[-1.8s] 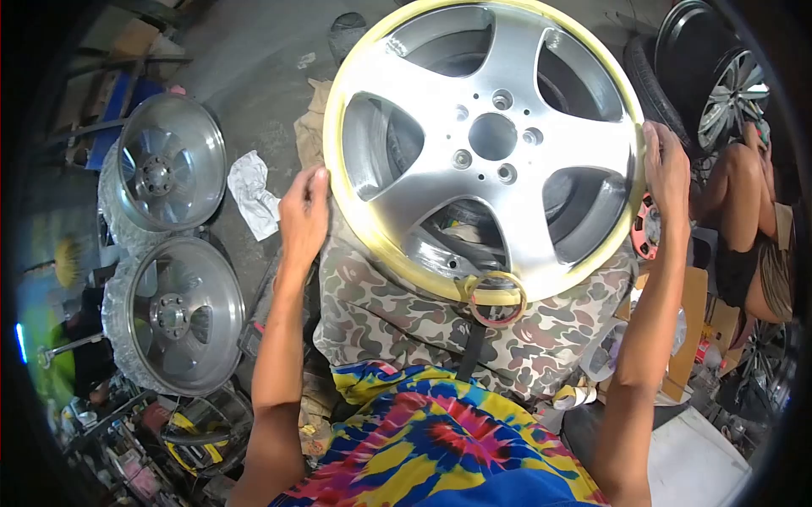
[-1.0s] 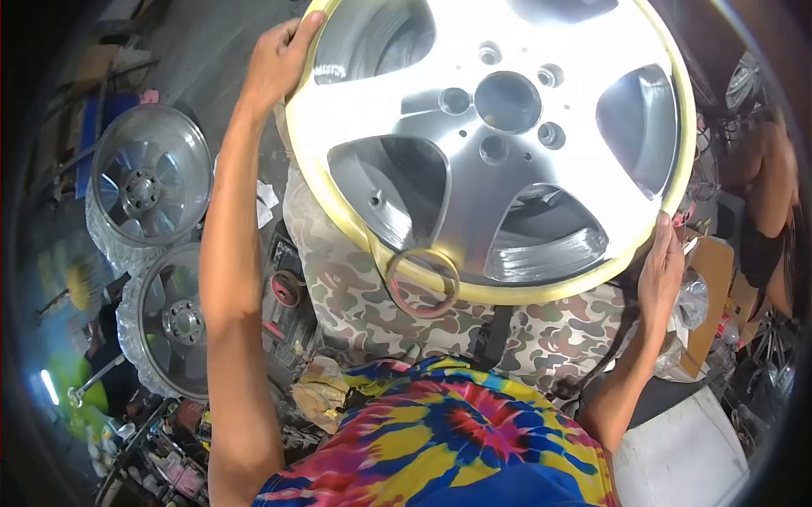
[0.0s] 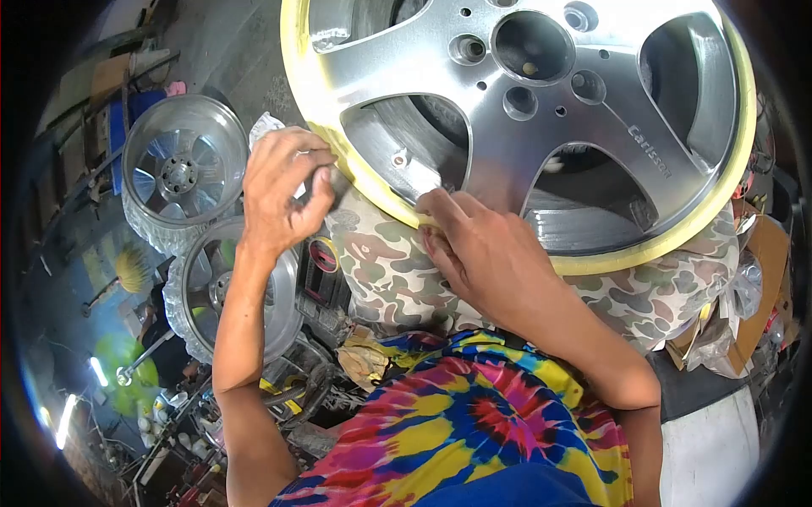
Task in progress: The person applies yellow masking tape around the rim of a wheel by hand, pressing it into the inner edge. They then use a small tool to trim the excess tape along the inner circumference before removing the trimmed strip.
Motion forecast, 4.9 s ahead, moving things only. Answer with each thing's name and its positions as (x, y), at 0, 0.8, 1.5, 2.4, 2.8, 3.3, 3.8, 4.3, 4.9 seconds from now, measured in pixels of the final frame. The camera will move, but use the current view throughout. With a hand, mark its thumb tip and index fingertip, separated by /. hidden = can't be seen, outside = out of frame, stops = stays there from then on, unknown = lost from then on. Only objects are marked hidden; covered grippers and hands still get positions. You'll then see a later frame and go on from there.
roll of yellow masking tape: (441, 247) (442, 276) hidden hidden hidden hidden hidden hidden hidden
left hand: (317, 163)/(322, 156) (406, 271)/(412, 288) (319, 180)/(322, 163) (330, 172)/(343, 147) (318, 157)/(336, 133) (323, 164)/(340, 144) (327, 180)/(351, 156) (333, 181)/(355, 155) (339, 196)/(366, 170)
right hand: (439, 241)/(437, 220) (453, 230)/(456, 226) (436, 240)/(426, 205) (440, 251)/(415, 200) (442, 247)/(419, 197) (425, 265)/(393, 212) (440, 249)/(413, 198) stops

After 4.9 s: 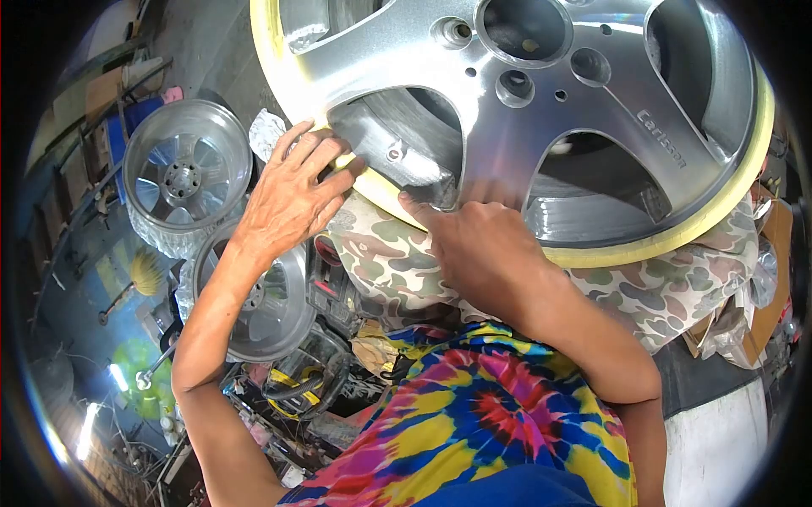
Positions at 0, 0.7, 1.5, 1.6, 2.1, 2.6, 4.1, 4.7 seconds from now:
silver five-spoke wheel with yellow-taped rim: (524, 30) (524, 30) (524, 30) (524, 30) (524, 30) (524, 30) (523, 27) (509, 8)
left hand: (334, 195)/(359, 166) (335, 208)/(365, 167) (356, 217)/(392, 183) (371, 227)/(405, 194) (363, 223)/(394, 185) (387, 236)/(413, 205) (287, 113)/(281, 98) (271, 71)/(270, 57)
right hand: (447, 242)/(414, 193) (461, 250)/(431, 206) (488, 265)/(456, 217) (489, 269)/(457, 218) (495, 266)/(464, 222) (499, 262)/(471, 220) (727, 137)/(740, 107) unknown

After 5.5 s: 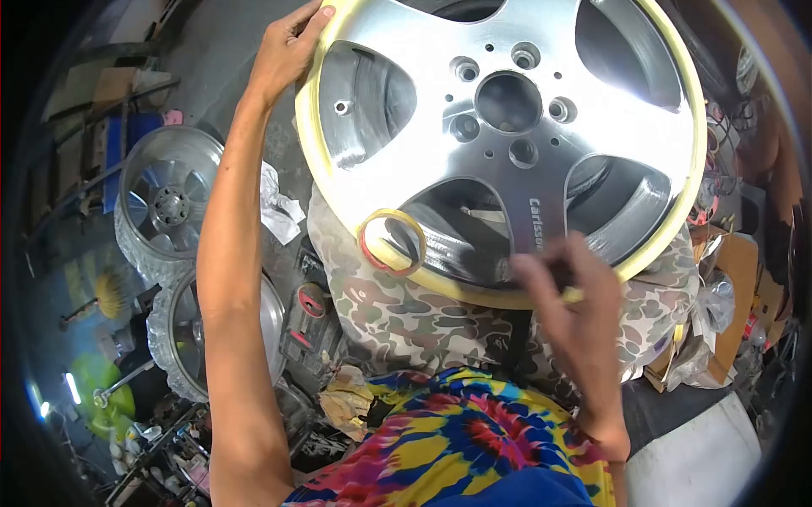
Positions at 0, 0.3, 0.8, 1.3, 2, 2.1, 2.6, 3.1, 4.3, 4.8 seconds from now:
roll of yellow masking tape: (392, 243) (394, 245) hidden hidden hidden hidden (437, 268) hidden hidden hidden
left hand: (328, 11)/outside (300, 42)/(303, 31) (327, 206)/(337, 191) (328, 205)/(341, 188) (357, 261)/(379, 234) (360, 269)/(382, 237) (348, 243)/(371, 220) (366, 260)/(381, 239) (380, 282)/(403, 253) (403, 296)/(423, 270)
right hand: (521, 261)/(547, 270) (410, 256)/(421, 231) (398, 251)/(397, 240) (419, 274)/(404, 245) (417, 275)/(401, 248) (418, 276)/(403, 251) (438, 262)/(430, 251) (450, 283)/(434, 271) (476, 305)/(472, 299) (473, 303)/(452, 278)

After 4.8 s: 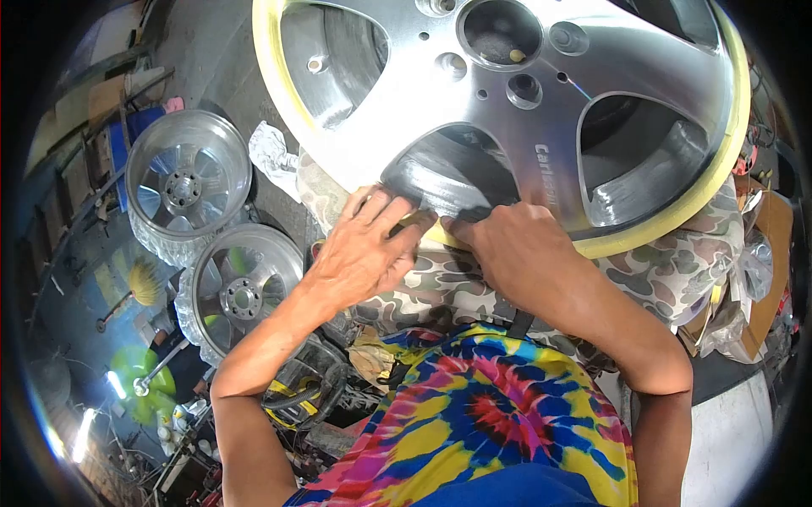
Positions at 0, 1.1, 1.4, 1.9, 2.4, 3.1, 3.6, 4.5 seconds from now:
silver five-spoke wheel with yellow-taped rim: (500, 37) (500, 37) (500, 37) (500, 29) (490, 3) (498, 26) (497, 41) (497, 41)
roll of yellow masking tape: hidden hidden (491, 238) (526, 244) (526, 244) (526, 244) hidden hidden
left hand: (403, 250)/(423, 219) (418, 258)/(440, 227) (308, 156)/(302, 129) (283, 95)/(285, 84) (264, 17)/(266, 12) outside (233, 75)/(241, 71) (287, 152)/(311, 125)
right hand: (482, 254)/(458, 225) (490, 274)/(477, 241) (488, 292)/(467, 255) unknown

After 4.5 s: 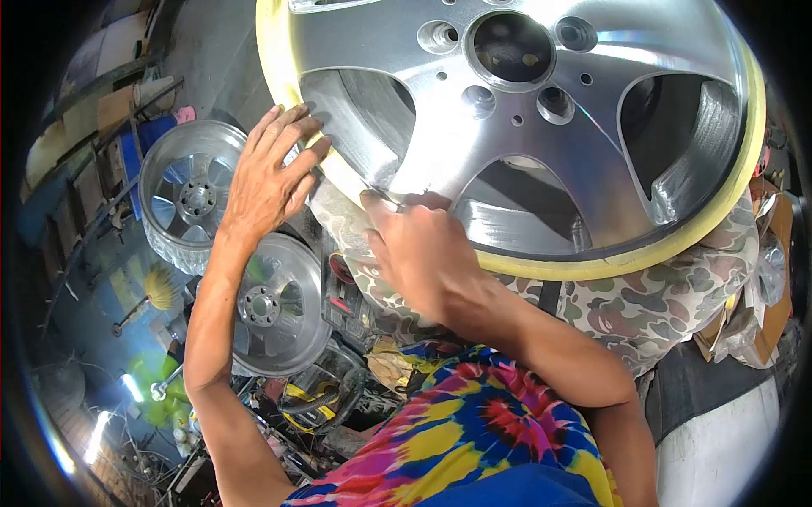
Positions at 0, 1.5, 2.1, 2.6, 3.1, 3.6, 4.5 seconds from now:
left hand: (301, 169)/(324, 142) (327, 204)/(355, 176) (315, 193)/(340, 158) (333, 208)/(357, 178) (326, 196)/(345, 168) (329, 204)/(352, 173) (352, 221)/(374, 193)
right hand: (377, 241)/(376, 210) (430, 261)/(410, 208) (431, 270)/(403, 199) (429, 253)/(401, 202) (431, 250)/(403, 199) (436, 254)/(406, 205) (462, 255)/(439, 219)

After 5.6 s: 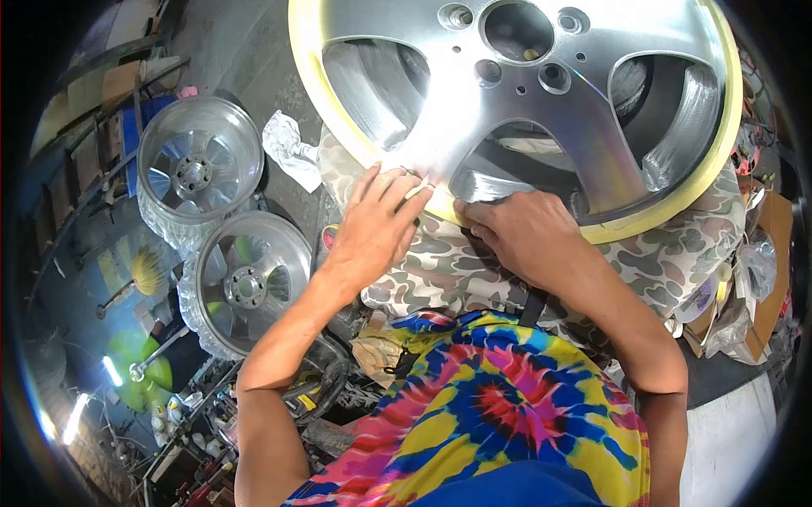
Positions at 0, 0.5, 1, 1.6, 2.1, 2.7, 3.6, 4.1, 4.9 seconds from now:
silver five-spoke wheel with yellow-taped rim: (518, 33) (518, 33) (518, 33) (518, 33) (518, 33) (518, 33) (519, 41) (513, 34) (537, 50)
roll of yellow masking tape: hidden hidden hidden (550, 249) (554, 251) (521, 248) (464, 243) stops
left hand: (408, 222)/(429, 190) (387, 201)/(402, 174) (406, 219)/(430, 187) (427, 231)/(448, 202) (438, 241)/(467, 208) (455, 251)/(481, 215) (318, 92)/(330, 111) (300, 59)/(328, 92) outside
right hand: (487, 228)/(474, 212) (494, 223)/(480, 210) (496, 225)/(487, 215) (511, 221)/(497, 216) (515, 223)/(504, 221) (526, 231)/(529, 227) (705, 19)/(704, 18) unknown

